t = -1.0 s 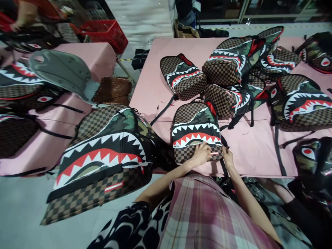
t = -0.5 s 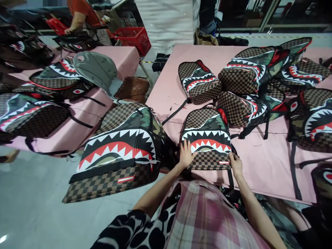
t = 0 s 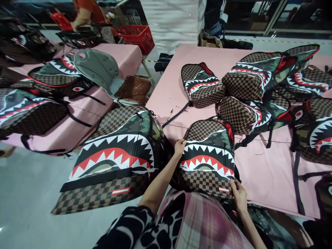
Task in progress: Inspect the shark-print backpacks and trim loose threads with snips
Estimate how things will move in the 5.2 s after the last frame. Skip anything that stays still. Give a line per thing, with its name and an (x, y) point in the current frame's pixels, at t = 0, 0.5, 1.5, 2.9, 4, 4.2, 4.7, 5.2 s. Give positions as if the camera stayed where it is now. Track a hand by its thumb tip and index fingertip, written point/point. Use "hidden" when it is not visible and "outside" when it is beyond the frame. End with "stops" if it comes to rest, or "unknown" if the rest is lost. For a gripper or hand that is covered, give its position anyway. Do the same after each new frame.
checkered camo shark-print backpack: (207, 157) (205, 157) (204, 158) (214, 161) (206, 162) (210, 160) stops
small black thread snips: (225, 158) (214, 150) hidden (248, 154) (240, 141) (250, 151) (234, 167) (232, 165)
left hand: (185, 142)/(186, 142) (185, 140)/(185, 140) (180, 139)/(181, 140) (236, 143)/(232, 148) (221, 163)/(223, 163) (223, 167)/(223, 163) (220, 167)/(224, 170) (220, 165)/(222, 168)

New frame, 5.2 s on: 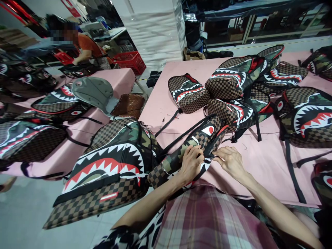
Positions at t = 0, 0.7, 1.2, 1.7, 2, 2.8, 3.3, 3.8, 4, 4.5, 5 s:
small black thread snips: (213, 157) (214, 155) (225, 149) (211, 157) (223, 153) (218, 156) (223, 156) (220, 157) (218, 156) (212, 152) (244, 156)
left hand: (202, 159)/(204, 161) (203, 159)/(204, 161) (204, 159)/(204, 161) (203, 158)/(203, 157) (206, 156)/(202, 155) (204, 151)/(202, 154) (204, 150)/(202, 153) (205, 149)/(203, 153) (205, 148)/(203, 153) (201, 143)/(203, 151) (191, 121)/(185, 128)
right hand: (214, 157)/(212, 155) (214, 155)/(212, 155) (217, 152)/(216, 151) (210, 157)/(208, 154) (217, 157)/(220, 151) (216, 157)/(216, 157) (219, 157)/(218, 157) (216, 158)/(216, 157) (215, 158)/(215, 158) (207, 152)/(206, 150) (233, 151)/(229, 152)

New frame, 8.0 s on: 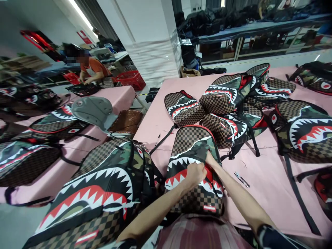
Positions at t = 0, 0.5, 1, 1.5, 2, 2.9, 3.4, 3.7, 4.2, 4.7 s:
small black thread snips: (242, 180) (242, 180) (242, 180) (240, 178) (224, 154) (212, 143) (212, 144) (212, 143) (211, 143) (250, 173)
left hand: (202, 168)/(201, 168) (204, 171)/(204, 171) (207, 164)/(206, 165) (209, 153)/(207, 153) (205, 141)/(204, 144) stops

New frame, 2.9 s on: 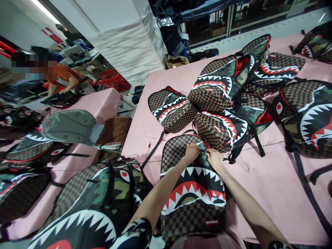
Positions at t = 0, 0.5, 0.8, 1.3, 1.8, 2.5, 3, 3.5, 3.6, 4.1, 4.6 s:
checkered camo shark-print backpack: (193, 185) (193, 185) (193, 184) (193, 185) (189, 190) (181, 201) (187, 199) (183, 198) (182, 197) (178, 207) (186, 210)
small black thread snips: (209, 151) (208, 152) (208, 151) (207, 152) (257, 186) (229, 207) (231, 226) (227, 222) (227, 220) (221, 248) (174, 181)
right hand: (207, 153)/(206, 152) (207, 153)/(207, 151) (207, 153)/(206, 151) (207, 152)/(206, 151) (250, 183)/(248, 186) (218, 210)/(229, 216) (220, 229)/(231, 235) (216, 223)/(225, 228) (216, 223)/(225, 229) outside (176, 183)/(175, 177)

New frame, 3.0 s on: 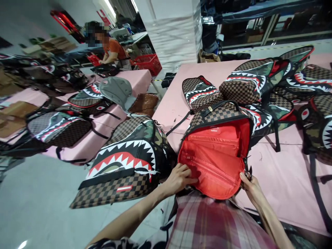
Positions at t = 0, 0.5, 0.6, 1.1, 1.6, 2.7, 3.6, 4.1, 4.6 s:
checkered camo shark-print backpack: (215, 151) (213, 150) (212, 149) (207, 155) (211, 160) (231, 163) (229, 161) (228, 163) (220, 159)
small black thread snips: (249, 174) (246, 170) (246, 169) (239, 183) (205, 139) (235, 153) (301, 148) (269, 183) (238, 153)
left hand: (191, 179)/(199, 181) (185, 167)/(197, 170) (185, 167)/(197, 169) (212, 149)/(207, 152) (212, 157)/(205, 159) (214, 157)/(215, 153) (218, 155)/(220, 153) (196, 146)/(199, 146) unknown
right hand: (239, 174)/(246, 183) (238, 168)/(242, 177) (238, 168)/(242, 177) (236, 183)/(237, 191) (207, 140)/(205, 138) (235, 152)/(234, 153) (287, 147)/(280, 145) (264, 176)/(256, 179) (236, 151)/(239, 140)

